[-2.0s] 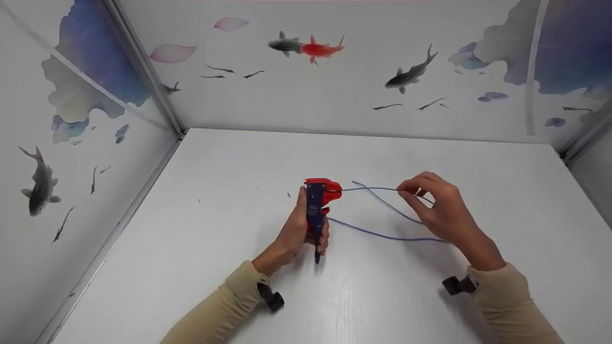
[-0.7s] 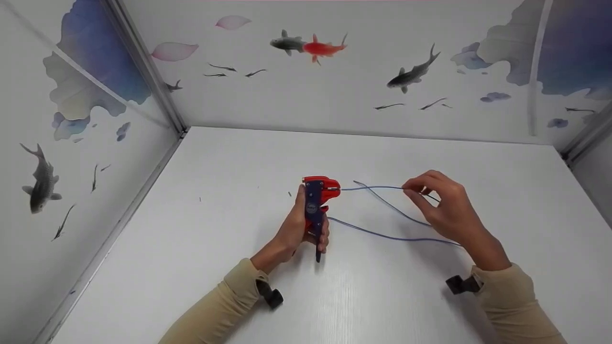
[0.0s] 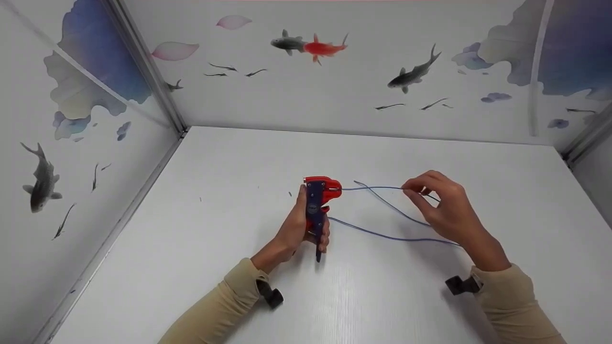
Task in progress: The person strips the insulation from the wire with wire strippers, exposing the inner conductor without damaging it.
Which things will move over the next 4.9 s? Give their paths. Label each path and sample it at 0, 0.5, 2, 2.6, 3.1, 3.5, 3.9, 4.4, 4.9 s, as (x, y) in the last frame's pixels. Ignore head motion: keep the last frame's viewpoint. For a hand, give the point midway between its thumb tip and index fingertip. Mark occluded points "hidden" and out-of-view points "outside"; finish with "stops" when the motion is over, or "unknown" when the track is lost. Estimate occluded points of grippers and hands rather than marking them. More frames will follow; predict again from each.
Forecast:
red and navy wire stripper: (315, 207) (314, 208) (319, 207) (319, 204) (295, 193) (301, 197) (310, 203) (314, 205) (317, 207)
blue insulated wire: (408, 189) (408, 189) (411, 182) (409, 179) (422, 176) (402, 200) (401, 218) (405, 222) (405, 222)
blue insulated wire: (408, 217) (408, 217) (408, 217) (408, 217) (408, 217) (408, 217) (408, 217) (409, 216) (413, 203)
left hand: (323, 205) (321, 208) (328, 207) (326, 203) (302, 190) (312, 196) (320, 202) (325, 207) (327, 208)
right hand: (409, 193) (409, 192) (417, 186) (420, 183) (431, 182) (404, 203) (399, 219) (400, 211) (406, 200)

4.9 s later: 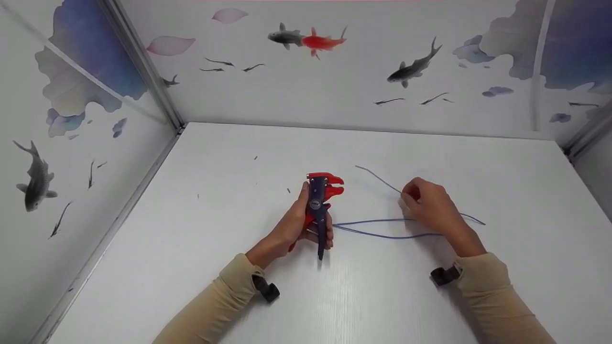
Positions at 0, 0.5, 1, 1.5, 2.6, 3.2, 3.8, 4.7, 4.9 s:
blue insulated wire: (413, 200) (420, 178) (410, 179) (401, 184) (399, 189) stops
right hand: (406, 196) (411, 175) (398, 184) (392, 189) (388, 194) stops

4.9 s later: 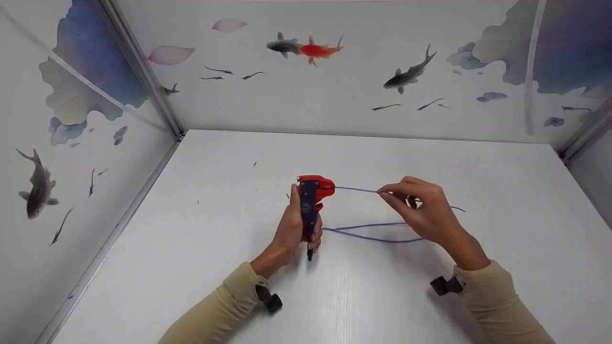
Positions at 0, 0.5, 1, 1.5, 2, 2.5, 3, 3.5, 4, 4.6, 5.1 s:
red and navy wire stripper: (308, 207) (308, 207) (309, 208) (307, 208) (304, 207) stops
blue insulated wire: (393, 194) (392, 194) (398, 190) (398, 190) (399, 190) (405, 188) (403, 189) (403, 189) (405, 188) (417, 180) (412, 184)
right hand: (385, 199) (385, 199) (390, 195) (391, 195) (392, 194) (397, 193) (395, 193) (394, 195) (397, 193) (411, 184) (403, 187)

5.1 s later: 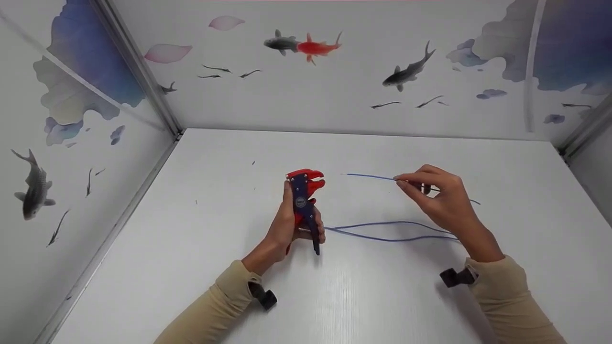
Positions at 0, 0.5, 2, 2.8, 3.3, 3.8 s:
red and navy wire stripper: (300, 203) (302, 201) (289, 205) (295, 209) (294, 211) (294, 214)
blue insulated wire: (411, 183) (405, 185) (393, 197) (395, 202) (391, 205) (389, 206)
left hand: (311, 202) (314, 199) (296, 197) (301, 204) (296, 206) (295, 210)
right hand: (402, 186) (396, 188) (382, 199) (382, 205) (378, 208) (376, 211)

